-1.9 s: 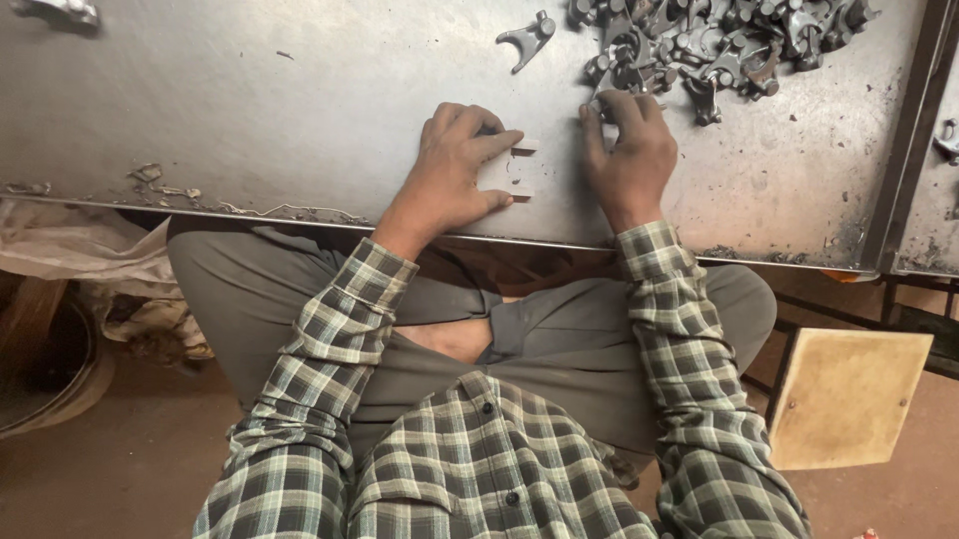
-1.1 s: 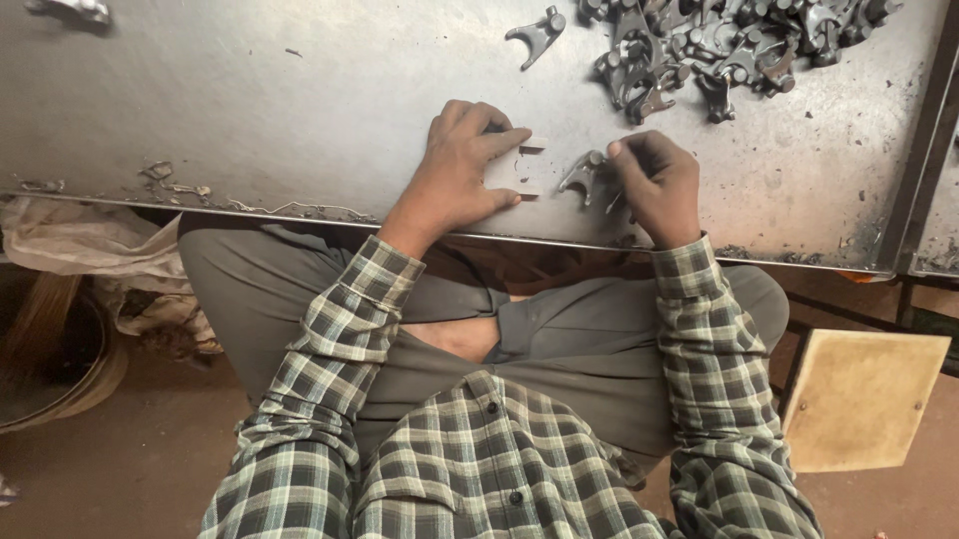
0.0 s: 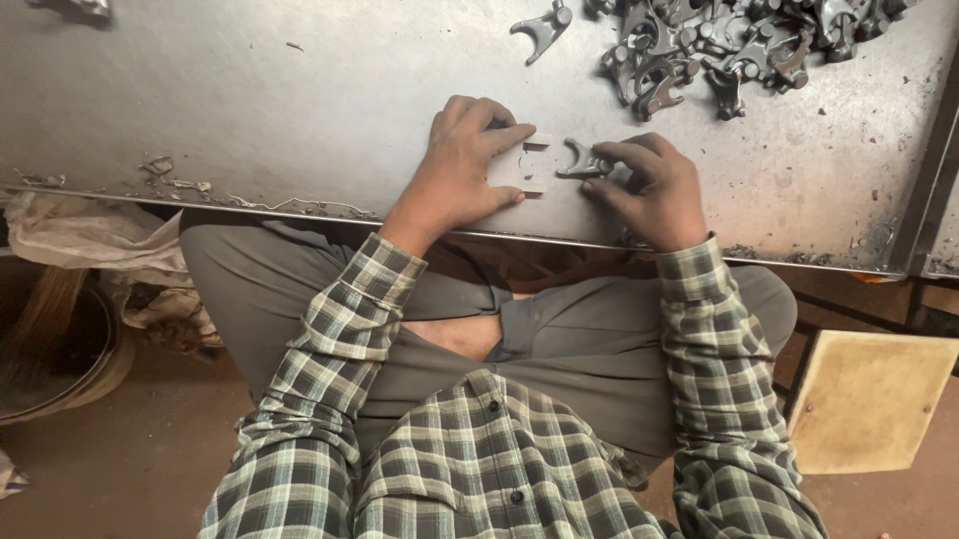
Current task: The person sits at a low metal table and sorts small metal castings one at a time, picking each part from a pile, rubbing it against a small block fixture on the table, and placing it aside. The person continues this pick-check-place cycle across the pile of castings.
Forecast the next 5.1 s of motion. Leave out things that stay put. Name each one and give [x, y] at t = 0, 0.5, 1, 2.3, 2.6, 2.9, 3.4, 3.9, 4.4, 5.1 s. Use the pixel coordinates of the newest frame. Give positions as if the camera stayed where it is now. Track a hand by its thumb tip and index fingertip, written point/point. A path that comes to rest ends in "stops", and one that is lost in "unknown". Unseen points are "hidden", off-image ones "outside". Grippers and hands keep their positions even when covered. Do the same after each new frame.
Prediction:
forked metal casting: [587, 163] [569, 165] [655, 202] [593, 178] [576, 181] hidden hidden hidden hidden hidden
forked metal casting: [542, 30] [542, 30] [542, 30] [553, 166] [557, 167] hidden hidden hidden hidden hidden
forked metal casting: hidden hidden hidden hidden hidden hidden [658, 99] [609, 160] [573, 161] hidden
right hand: [590, 187]/[598, 148] [576, 182]/[582, 150] [617, 159]/[623, 134] [565, 175]/[569, 143] [587, 197]/[583, 159] outside [625, 107]/[661, 92] [612, 170]/[621, 147] [582, 175]/[589, 149] [679, 88]/[699, 38]

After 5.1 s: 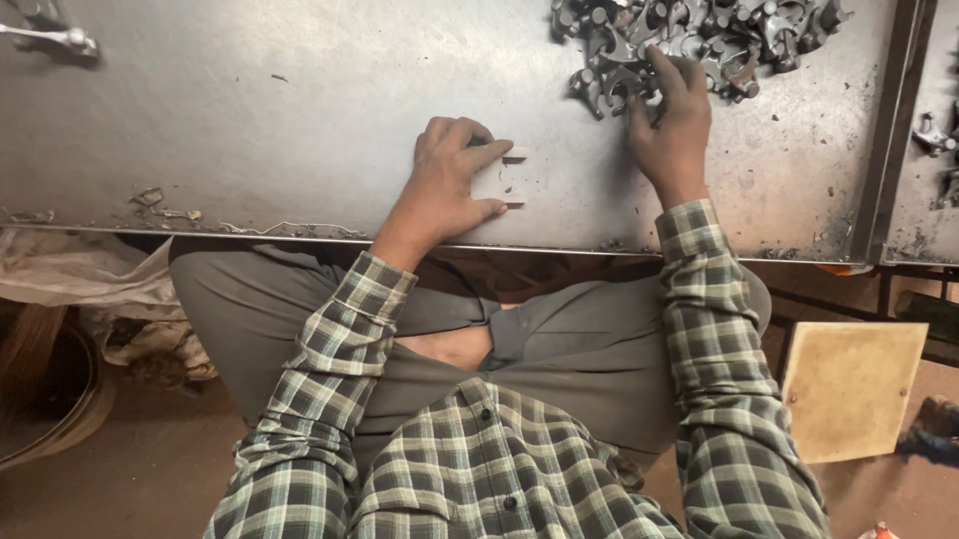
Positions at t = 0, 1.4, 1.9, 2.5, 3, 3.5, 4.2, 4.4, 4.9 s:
forked metal casting: [686, 101] [686, 101] [579, 180] [528, 177] hidden hidden hidden hidden hidden
forked metal casting: hidden hidden hidden hidden hidden [620, 94] [624, 171] [583, 177] [533, 173]
right hand: [642, 102]/[656, 57] [703, 112]/[717, 104] [579, 188]/[592, 165] [534, 192]/[536, 162] [906, 125]/outside [605, 93]/[618, 110] [625, 175]/[626, 147] [586, 188]/[592, 163] [556, 180]/[558, 159]

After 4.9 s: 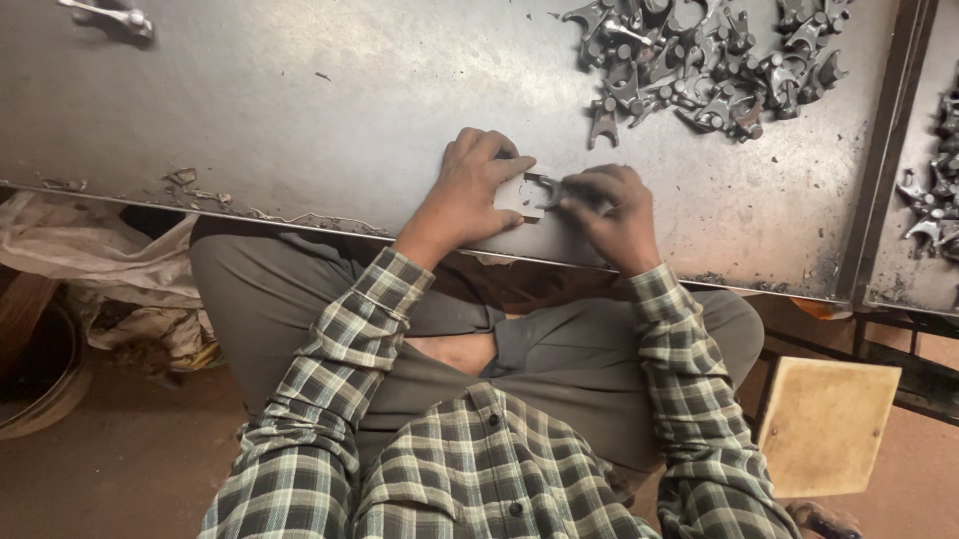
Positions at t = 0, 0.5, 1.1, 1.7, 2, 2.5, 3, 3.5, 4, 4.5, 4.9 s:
forked metal casting: [602, 123] [612, 147] [572, 197] [635, 189] hidden hidden hidden hidden hidden hidden hidden
forked metal casting: hidden hidden hidden hidden [639, 113] [571, 193] [549, 192] hidden hidden hidden hidden
forked metal casting: hidden hidden hidden hidden hidden [649, 103] [649, 103] [649, 103] [621, 167] [558, 193] [547, 189]
right hand: [569, 200]/[572, 180] [611, 146]/[603, 127] [577, 213]/[583, 187] [629, 182]/[632, 159] [622, 111]/[645, 94] [572, 210]/[581, 183] [564, 211]/[566, 185] [667, 124]/[679, 113] [636, 170]/[638, 153] [580, 206]/[581, 186] [570, 205]/[569, 180]

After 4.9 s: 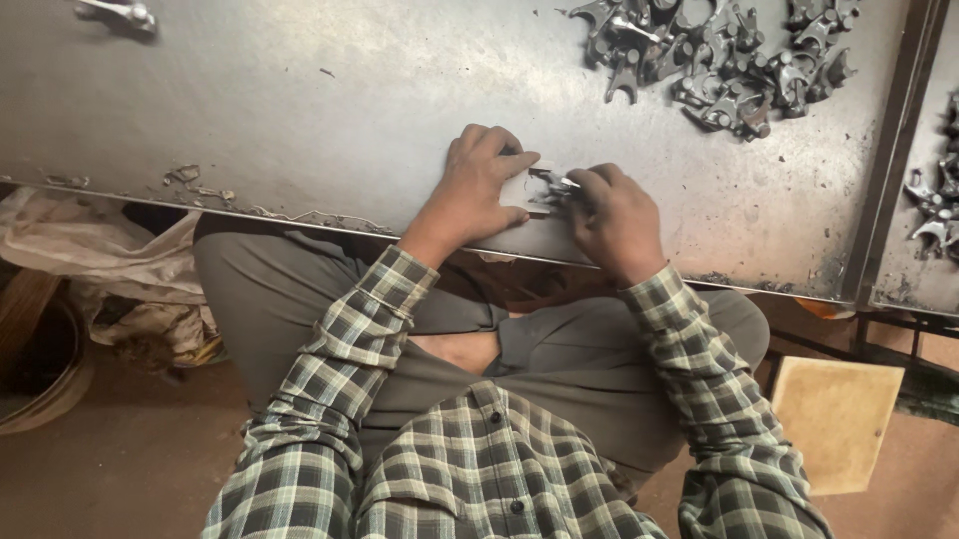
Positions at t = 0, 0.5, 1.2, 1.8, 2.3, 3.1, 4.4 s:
forked metal casting: hidden hidden hidden hidden [632, 174] [620, 165] [586, 188]
right hand: [574, 203]/[573, 178] [567, 209]/[564, 184] [718, 96]/[767, 63] [565, 100]/[577, 74] [615, 176]/[626, 154] [603, 167]/[618, 133] [590, 189]/[595, 169]

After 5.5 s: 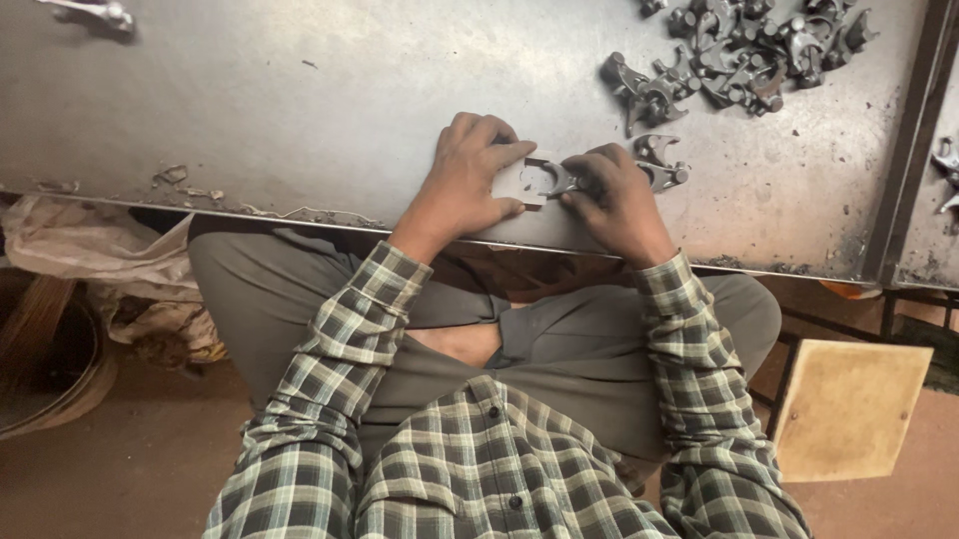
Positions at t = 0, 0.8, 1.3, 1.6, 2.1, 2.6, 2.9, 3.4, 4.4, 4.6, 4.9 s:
forked metal casting: [664, 175] [625, 192] [570, 185] [559, 177] [555, 181] hidden hidden hidden hidden hidden hidden
forked metal casting: [653, 148] [653, 148] [653, 148] [653, 148] [653, 148] [653, 148] [624, 163] [561, 183] hidden hidden hidden
right hand: [566, 198]/[568, 162] [622, 212]/[637, 177] [576, 198]/[580, 172] [575, 194]/[580, 170] [571, 202]/[576, 175] [667, 154]/[678, 132] [630, 174]/[632, 148] [581, 200]/[581, 172] [783, 145]/[812, 121] [670, 116]/[681, 100] [601, 98]/[630, 57]

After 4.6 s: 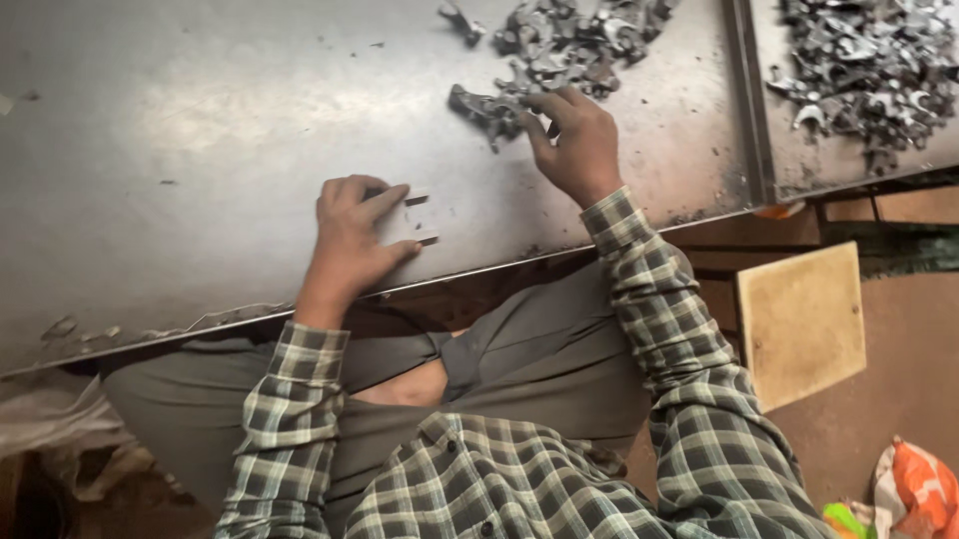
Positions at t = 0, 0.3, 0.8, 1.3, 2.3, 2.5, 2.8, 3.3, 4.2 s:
forked metal casting: [470, 103] [467, 103] [446, 174] [468, 195] hidden hidden hidden hidden hidden
forked metal casting: hidden hidden [503, 115] [503, 115] [520, 159] [489, 183] [490, 182] [437, 208] hidden
forked metal casting: hidden hidden hidden hidden hidden [508, 127] [508, 127] [508, 127] [535, 148]
forked metal casting: hidden hidden hidden [499, 114] [494, 119] [478, 118] stops
right hand: [526, 119]/[531, 103] [463, 122]/[473, 80] [489, 182]/[484, 155] [476, 207]/[477, 180] [516, 172]/[522, 159] [493, 200]/[504, 182] [495, 201]/[500, 168] [456, 219]/[449, 192] [538, 143]/[531, 124]

